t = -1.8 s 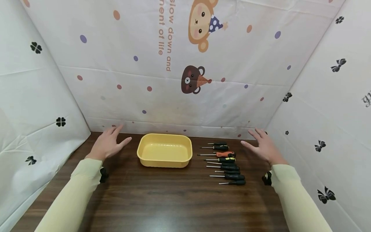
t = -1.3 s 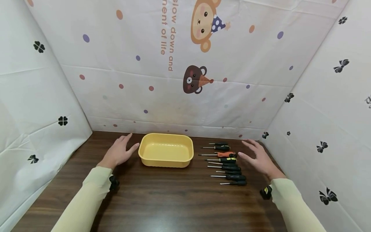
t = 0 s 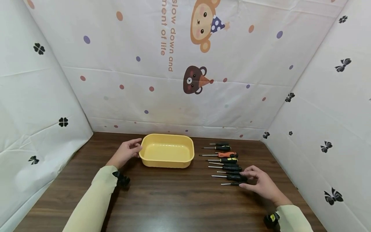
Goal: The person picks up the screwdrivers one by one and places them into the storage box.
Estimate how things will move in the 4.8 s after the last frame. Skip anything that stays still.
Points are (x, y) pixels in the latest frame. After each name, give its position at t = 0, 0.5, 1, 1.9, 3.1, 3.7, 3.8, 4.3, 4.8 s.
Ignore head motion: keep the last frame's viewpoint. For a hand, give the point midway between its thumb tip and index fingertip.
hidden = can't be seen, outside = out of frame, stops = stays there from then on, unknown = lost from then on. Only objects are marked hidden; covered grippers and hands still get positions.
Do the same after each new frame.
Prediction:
small black screwdriver: (234, 184) (235, 183) (234, 183) (233, 182) (223, 164) (213, 157) (211, 155) (200, 148) (190, 145)
right hand: (242, 182) (242, 184) (242, 186) (242, 186) (230, 167) (221, 159) (219, 157) (207, 150) (196, 146)

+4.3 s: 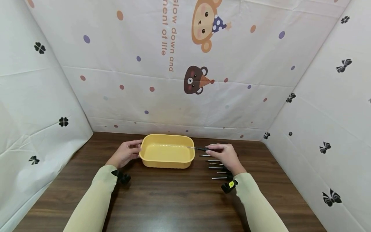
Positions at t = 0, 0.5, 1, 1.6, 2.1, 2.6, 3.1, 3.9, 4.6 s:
small black screwdriver: (201, 149) (190, 145) (179, 146) (173, 145) (171, 147) (170, 148) stops
right hand: (208, 151) (196, 147) (185, 147) (178, 146) (176, 147) (176, 149) (176, 152) (178, 153) (176, 150)

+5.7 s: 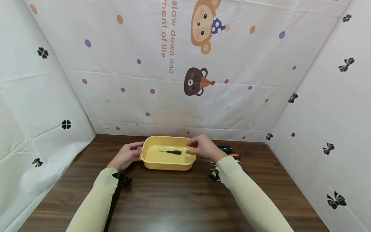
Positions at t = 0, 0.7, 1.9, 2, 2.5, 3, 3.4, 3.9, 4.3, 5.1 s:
right hand: (187, 151) (203, 155) (221, 167) (223, 167) (229, 171) (234, 175) (236, 178) (238, 180) (239, 180) (241, 182)

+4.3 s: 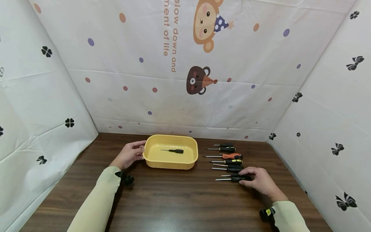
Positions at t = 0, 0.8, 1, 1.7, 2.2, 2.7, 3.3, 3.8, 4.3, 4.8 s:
thick-handled black screwdriver: (235, 179) (235, 179) (235, 179) (234, 179) (233, 177) (232, 175) (227, 170) (219, 165) (210, 161) (201, 159)
right hand: (242, 180) (243, 182) (243, 182) (243, 182) (242, 182) (241, 178) (235, 172) (227, 168) (218, 163) (207, 161)

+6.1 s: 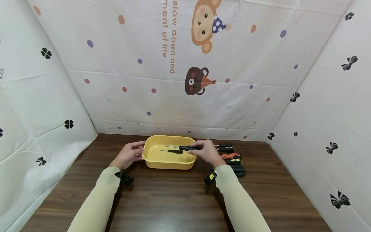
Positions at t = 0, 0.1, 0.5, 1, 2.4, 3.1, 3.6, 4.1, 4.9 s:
thick-handled black screwdriver: (183, 148) (182, 148) (178, 148) (174, 150) (173, 153) stops
right hand: (188, 151) (187, 150) (182, 151) (178, 152) (177, 157) (178, 158) (179, 157) (180, 157) (183, 151)

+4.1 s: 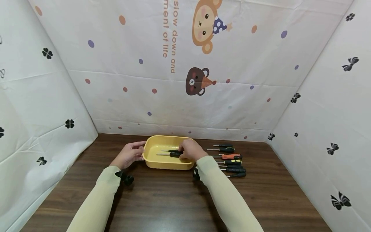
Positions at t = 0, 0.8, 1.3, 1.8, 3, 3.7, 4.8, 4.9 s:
right hand: (181, 158) (183, 151) (189, 151) (199, 153) (221, 163) (235, 169) (242, 175) (242, 176)

